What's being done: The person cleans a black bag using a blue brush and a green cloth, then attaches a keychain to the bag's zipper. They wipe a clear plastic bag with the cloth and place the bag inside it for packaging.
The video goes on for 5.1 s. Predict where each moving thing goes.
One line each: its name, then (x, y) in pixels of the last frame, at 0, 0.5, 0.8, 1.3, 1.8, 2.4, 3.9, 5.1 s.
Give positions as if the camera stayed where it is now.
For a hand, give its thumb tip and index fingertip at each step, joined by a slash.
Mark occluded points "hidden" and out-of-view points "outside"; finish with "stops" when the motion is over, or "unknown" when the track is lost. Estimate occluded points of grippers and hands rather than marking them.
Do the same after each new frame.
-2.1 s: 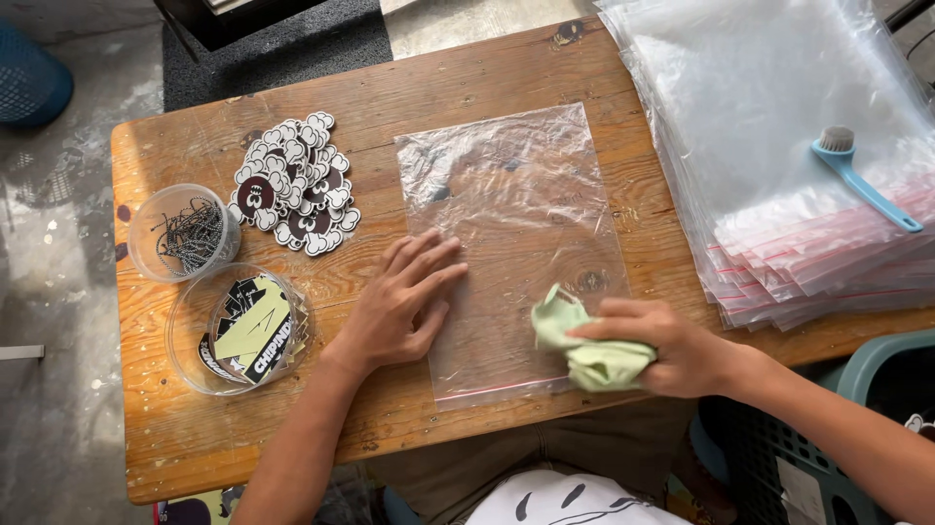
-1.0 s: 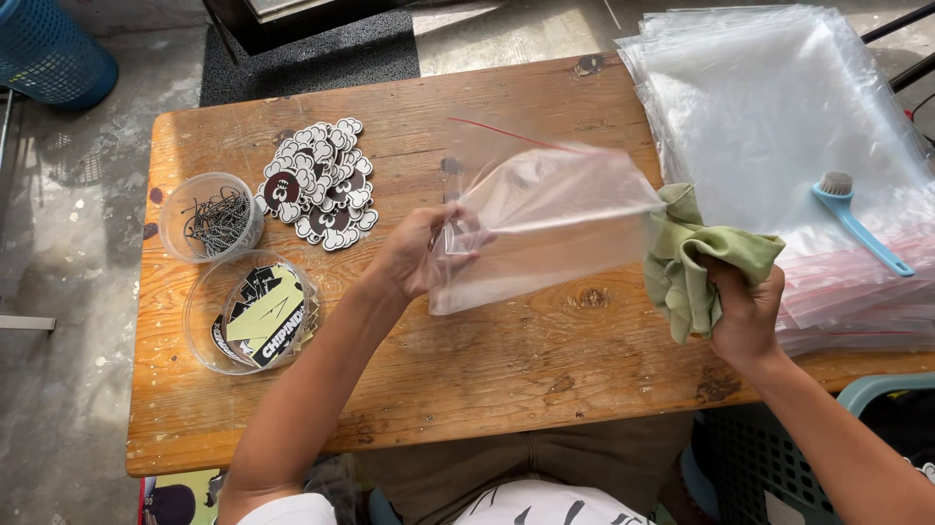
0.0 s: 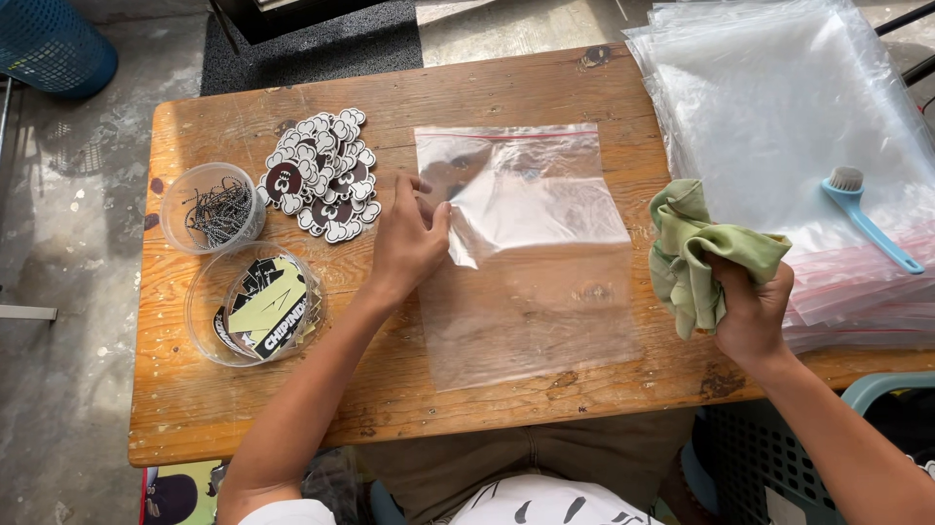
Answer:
green cloth: (706, 254) (684, 261) (664, 273) (445, 262) (455, 425) (428, 230) (486, 225) (622, 279)
left hand: (448, 205)/(430, 193) (445, 192)/(431, 203) (451, 206)/(425, 197) (428, 256)/(441, 234) (420, 253)/(442, 235) (469, 349)/(421, 217) (465, 347)/(449, 241) (468, 341)/(470, 257)
right hand: (709, 249)/(709, 287) (688, 262)/(683, 250) (669, 276)/(661, 261) (484, 292)/(444, 248) (483, 430)/(441, 426) (450, 250)/(420, 226) (504, 242)/(475, 204) (638, 317)/(613, 268)

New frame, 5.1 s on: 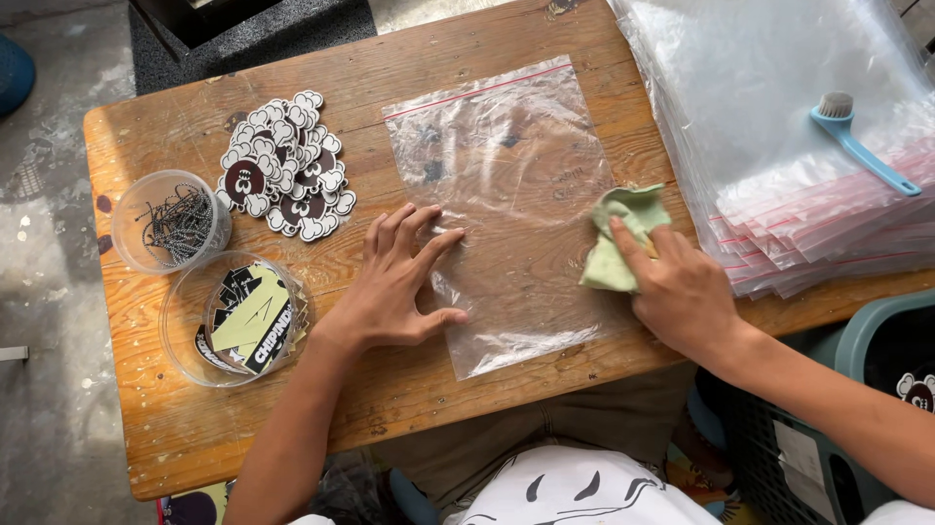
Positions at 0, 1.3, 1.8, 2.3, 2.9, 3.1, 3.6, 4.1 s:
clear zip plastic bag: (511, 216) (511, 216) (511, 216) (511, 216) (556, 208) (547, 130) (520, 186) (508, 186)
green cloth: (622, 236) (464, 257) (398, 128) (594, 95) (753, 98) stops
left hand: (471, 322)/(462, 234) (432, 298)/(435, 202) (462, 320)/(419, 198) (460, 314)/(479, 257) (455, 233)/(456, 228) (398, 168)/(412, 171) (492, 249)/(490, 233) (522, 313)/(511, 302)
right hand: (642, 273)/(611, 226) (493, 283)/(441, 263) (411, 159)/(386, 123) (605, 99)/(593, 59) (704, 192)/(650, 141) (702, 231)/(608, 179) (605, 214)/(602, 212) (579, 256)/(594, 229)

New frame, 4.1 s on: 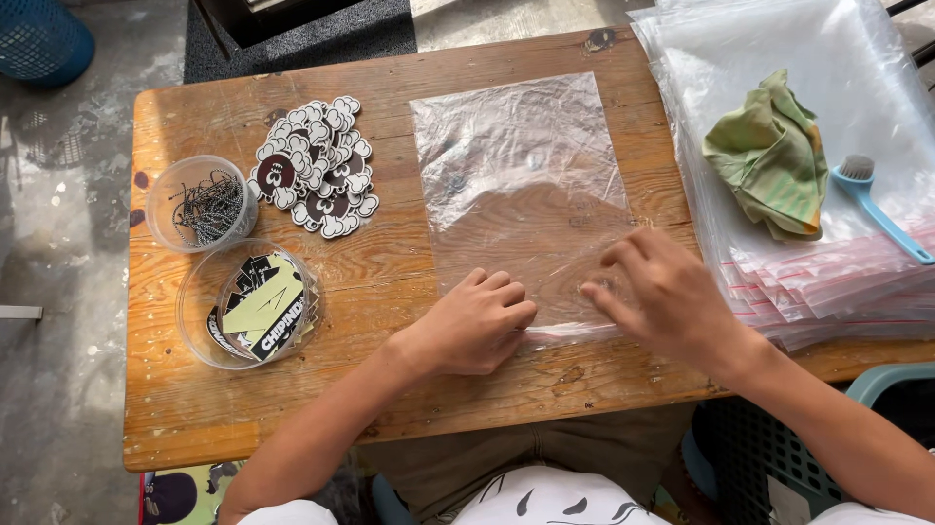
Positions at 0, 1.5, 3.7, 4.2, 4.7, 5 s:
black bag with skull keychain: hidden hidden (614, 299) (565, 291) (565, 292) (548, 300)
left hand: (525, 336)/(516, 324) (588, 395)/(597, 333) (554, 262)/(547, 228) (503, 235)/(481, 277) (513, 227)/(499, 230) (511, 237)/(500, 231)
right hand: (588, 287)/(606, 262) (761, 410)/(772, 353) (719, 326)/(709, 285) (625, 257)/(657, 223) (617, 254)/(629, 212) (584, 286)/(585, 239)

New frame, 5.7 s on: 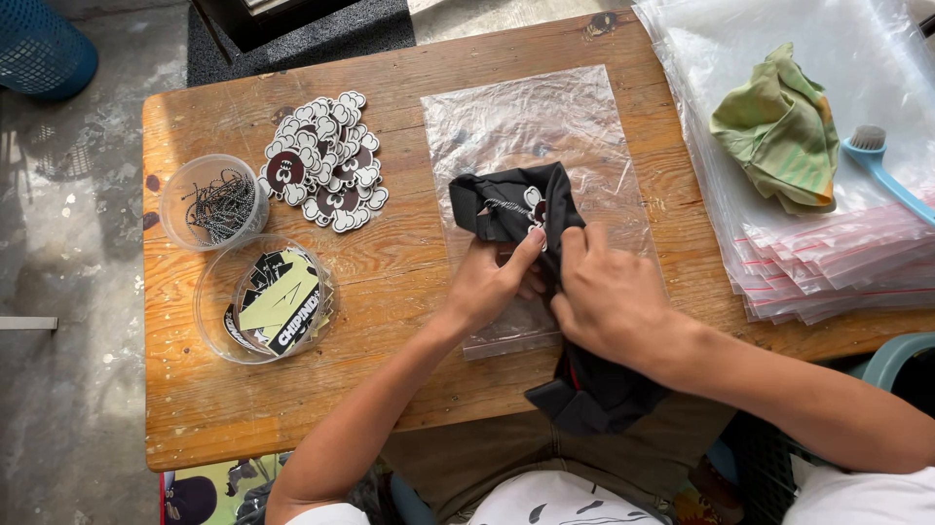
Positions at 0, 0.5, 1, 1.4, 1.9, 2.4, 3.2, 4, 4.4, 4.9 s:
clear zip plastic bag: (538, 207) (544, 199) (545, 161) (532, 160) (515, 161) (521, 171) (530, 158) (525, 158) (527, 157) (533, 159)
black bag with skull keychain: (555, 292) (666, 257) (661, 276) (662, 306) (658, 282) (606, 295) (572, 284) (558, 266) (548, 238) (546, 218)
left hand: (543, 232)/(545, 264) (553, 338)/(540, 291) (550, 272)/(535, 262) (528, 232)/(527, 244) (548, 237)/(539, 245) (560, 247)/(556, 250) (539, 314)/(511, 260) (524, 403)/(522, 274) (515, 359)/(506, 281) (526, 329)/(503, 275)
right hand: (564, 300)/(577, 250) (675, 241)/(679, 206) (687, 290)/(675, 248) (686, 324)/(664, 287) (672, 297)/(669, 259) (643, 241)/(672, 191) (637, 284)/(642, 199) (647, 393)/(630, 226) (639, 321)/(631, 233) (643, 292)/(632, 234)

